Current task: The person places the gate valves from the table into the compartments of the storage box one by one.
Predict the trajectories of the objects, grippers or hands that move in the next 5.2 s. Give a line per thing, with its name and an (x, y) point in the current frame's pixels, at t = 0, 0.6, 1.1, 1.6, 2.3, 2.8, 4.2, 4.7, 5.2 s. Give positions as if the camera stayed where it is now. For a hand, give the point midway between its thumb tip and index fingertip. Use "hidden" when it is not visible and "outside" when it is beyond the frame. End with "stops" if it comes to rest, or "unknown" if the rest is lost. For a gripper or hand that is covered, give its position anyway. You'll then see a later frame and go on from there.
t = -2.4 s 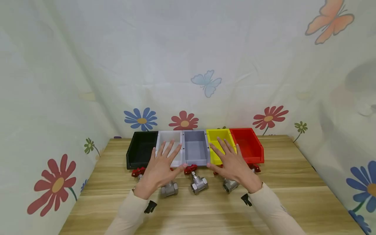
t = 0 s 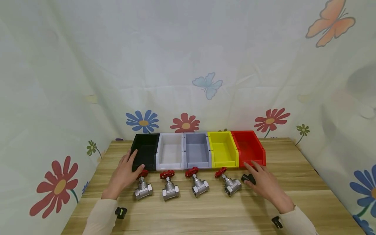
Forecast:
black gate valve with red handwheel: (250, 178) (250, 178) (250, 178) (250, 178) (250, 177) (252, 176) (255, 155) (255, 149) (253, 144)
left hand: (138, 156) (136, 157) (131, 154) stops
right hand: (239, 171) (241, 176) (242, 178) (241, 177) (242, 178) (244, 176) (249, 159) (248, 153) (247, 148)

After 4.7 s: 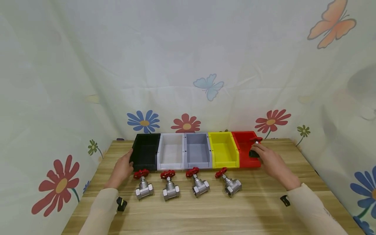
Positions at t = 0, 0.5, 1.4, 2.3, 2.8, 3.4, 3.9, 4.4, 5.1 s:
black gate valve with red handwheel: (255, 150) (253, 145) (249, 144) (245, 148) (245, 150) stops
right hand: (249, 154) (248, 148) (243, 148) (240, 151) stops

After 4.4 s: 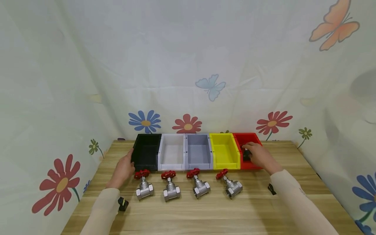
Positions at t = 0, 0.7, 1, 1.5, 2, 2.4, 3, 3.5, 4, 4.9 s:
right hand: (240, 151) (239, 153) (239, 155) (235, 161) (232, 171) (228, 177) (225, 185) (224, 188) (223, 190) (222, 193)

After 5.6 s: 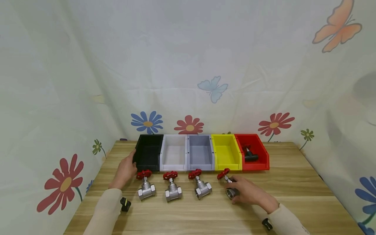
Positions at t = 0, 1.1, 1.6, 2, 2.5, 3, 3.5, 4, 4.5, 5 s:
silver gate valve with red handwheel: (230, 185) (234, 175) (234, 168) (234, 163) (231, 155) (229, 149) (227, 148) (226, 147) (224, 149) (224, 150)
right hand: (223, 193) (227, 185) (227, 178) (226, 172) (222, 163) (219, 156) (217, 154) (216, 153) stops

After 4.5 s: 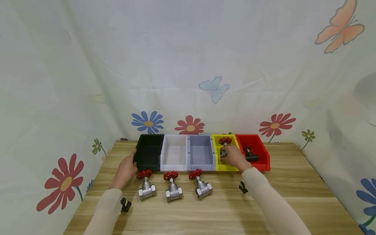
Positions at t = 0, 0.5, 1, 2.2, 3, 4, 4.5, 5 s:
right hand: (215, 154) (215, 155) (214, 157) (216, 154) (216, 150) (213, 154) (206, 163) (204, 168)

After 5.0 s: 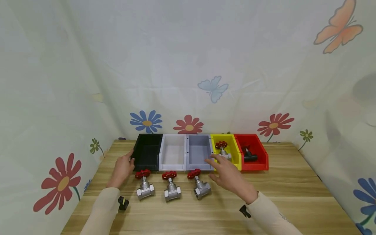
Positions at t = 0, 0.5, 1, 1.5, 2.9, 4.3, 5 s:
right hand: (202, 168) (197, 177) (196, 185) (197, 189) (192, 192) (192, 192) (192, 189)

